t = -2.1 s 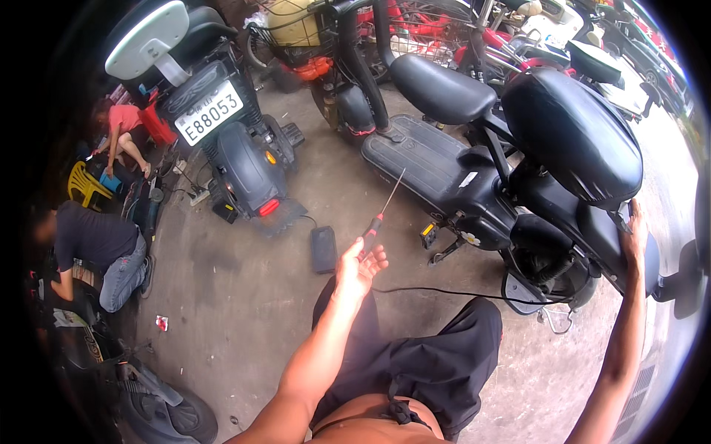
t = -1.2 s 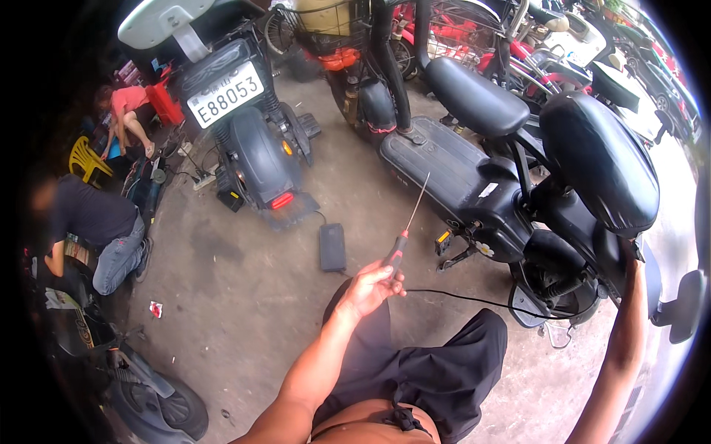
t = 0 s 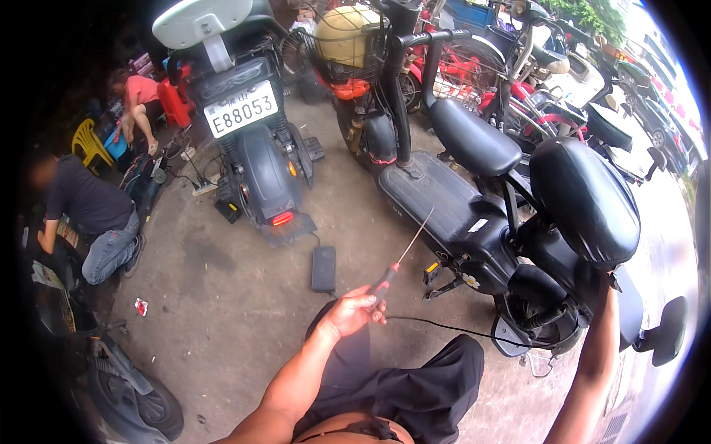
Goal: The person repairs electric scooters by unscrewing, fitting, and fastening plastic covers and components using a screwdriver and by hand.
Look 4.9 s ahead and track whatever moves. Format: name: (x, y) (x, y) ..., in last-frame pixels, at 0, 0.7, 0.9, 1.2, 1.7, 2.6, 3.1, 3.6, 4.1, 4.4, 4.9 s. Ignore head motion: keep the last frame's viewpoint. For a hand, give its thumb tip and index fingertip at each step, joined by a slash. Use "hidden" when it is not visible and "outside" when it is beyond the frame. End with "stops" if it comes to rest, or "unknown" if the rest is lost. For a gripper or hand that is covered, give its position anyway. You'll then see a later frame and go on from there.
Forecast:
long screwdriver with red and black handle: (396, 265) (397, 264) (403, 262) (402, 256) (406, 249) (406, 257) (365, 279) (314, 377) (208, 398) (188, 425) (147, 379)
left hand: (372, 299)/(385, 287) (372, 296)/(385, 288) (382, 293)/(390, 286) (398, 288)/(396, 284) (405, 283)/(400, 280) (422, 293)/(416, 292) (399, 306)/(393, 306) (347, 423)/(339, 421) outside outside (155, 422)/(157, 416)
right hand: (609, 324)/(614, 314) (605, 334)/(610, 324) (605, 338)/(611, 328) (603, 310)/(608, 301) (592, 242)/(597, 235) (590, 258)/(595, 248) (599, 287)/(606, 269) (554, 368)/(563, 352) outside/(461, 438) (450, 432)/(451, 421) (266, 429)/(275, 412)

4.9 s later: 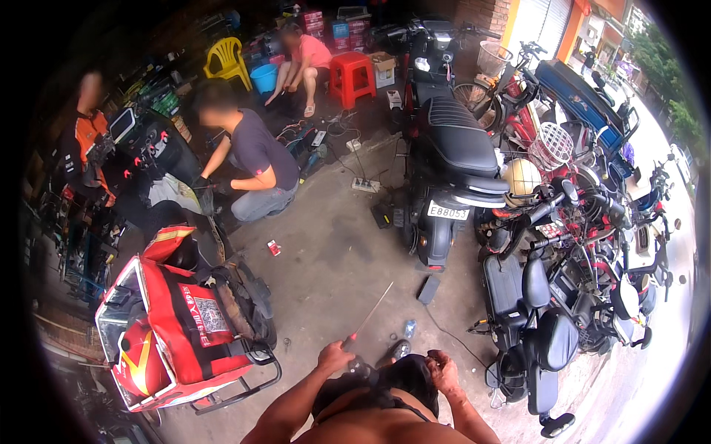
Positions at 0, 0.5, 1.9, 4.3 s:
long screwdriver with red and black handle: (355, 333) (329, 313) (306, 244) (311, 219)
left hand: (355, 355)/(346, 351) (335, 335)/(325, 336) (313, 257)/(304, 263) (311, 228)/(304, 232)
right hand: (429, 362)/(430, 357) (306, 321)/(290, 307) (399, 182)/(401, 177) (432, 207)/(443, 216)

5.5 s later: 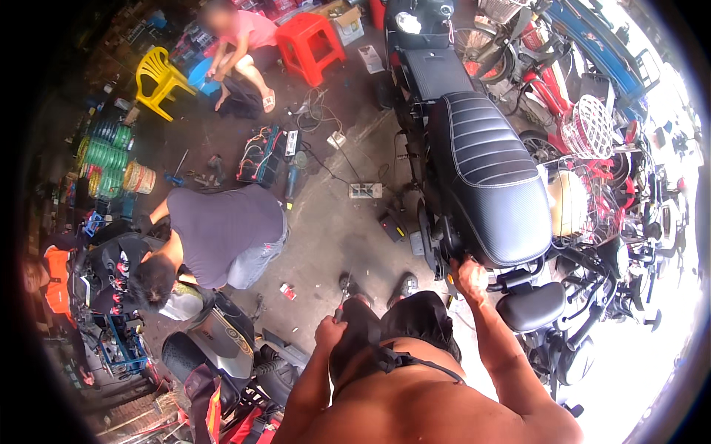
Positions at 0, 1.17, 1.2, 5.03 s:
long screwdriver with red and black handle: (340, 309) (292, 305) (295, 300) (417, 236)
left hand: (346, 324)/(336, 324) (294, 321)/(285, 319) (295, 318)/(287, 316) (420, 222)/(420, 222)

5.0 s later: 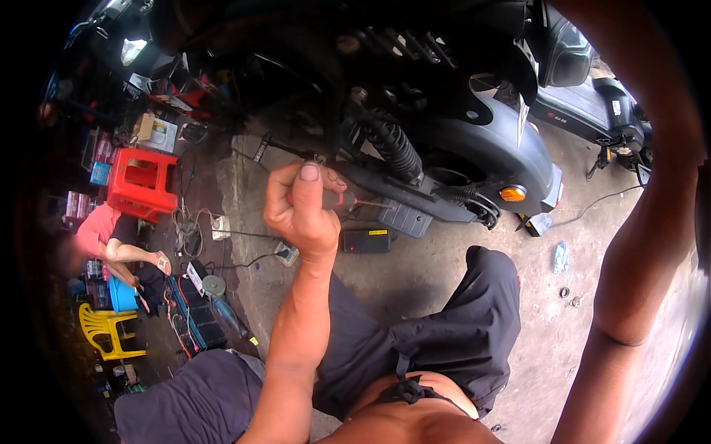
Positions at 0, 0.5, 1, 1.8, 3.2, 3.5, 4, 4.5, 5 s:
long screwdriver with red and black handle: (344, 201) (383, 187) (381, 182) hidden hidden hidden hidden hidden hidden
left hand: (309, 169)/(315, 170) (421, 204)/(404, 207) (399, 141)/(401, 159) (438, 141)/(431, 160) (475, 188)/(455, 197) (488, 183)/(473, 184) (440, 154)/(427, 157) (437, 139)/(425, 148) (396, 123)/(394, 144)

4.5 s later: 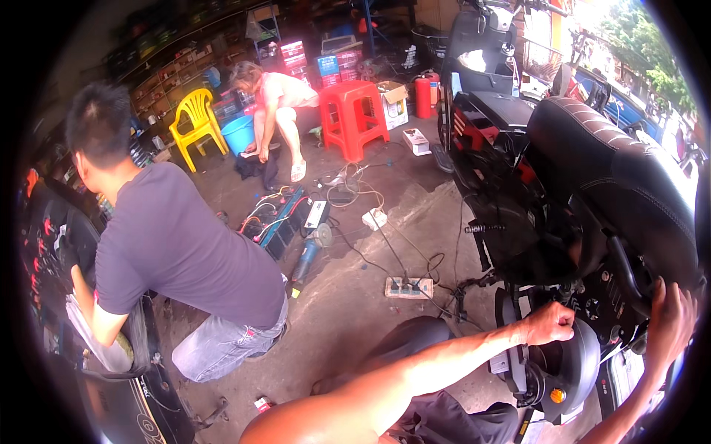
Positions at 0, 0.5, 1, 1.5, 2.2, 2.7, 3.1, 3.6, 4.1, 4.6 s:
long screwdriver with red and black handle: hidden hidden (537, 336) (536, 340) (534, 337) (557, 344) (538, 338) (544, 358) (554, 351) (548, 367)
left hand: (571, 332)/(562, 331) (571, 309)/(560, 316) (558, 309)/(552, 315) (555, 319)/(548, 324) (553, 311)/(548, 317) (562, 361)/(555, 360) (553, 320)/(546, 328) (539, 381)/(535, 374) (569, 356)/(559, 361) (565, 374)/(553, 372)
right hand: (668, 285)/(672, 296) (658, 275)/(665, 291) (665, 273)/(665, 298) (666, 278)/(665, 305) (665, 284)/(666, 310) (667, 280)/(669, 309) (666, 278)/(671, 301) (669, 275)/(674, 295) (664, 279)/(670, 293) (668, 281)/(669, 298)

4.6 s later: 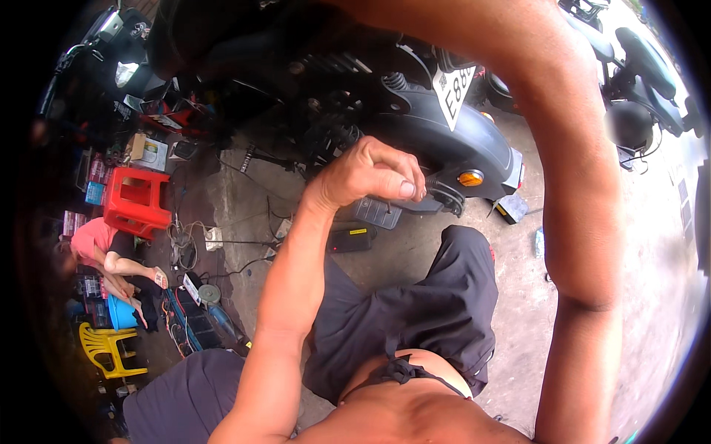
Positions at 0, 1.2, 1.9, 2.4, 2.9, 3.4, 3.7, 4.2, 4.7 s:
long screwdriver with red and black handle: (387, 203) hidden hidden (400, 163) (405, 171) (343, 190) (323, 206) (310, 214) (310, 215)
left hand: (417, 186)/(406, 196) (417, 176)/(409, 182) (428, 167)/(418, 177) (424, 154)/(419, 167) (428, 162)/(422, 172) (364, 170)/(358, 181) (344, 189)/(327, 192) (276, 210)/(270, 211) (275, 208)/(268, 210)

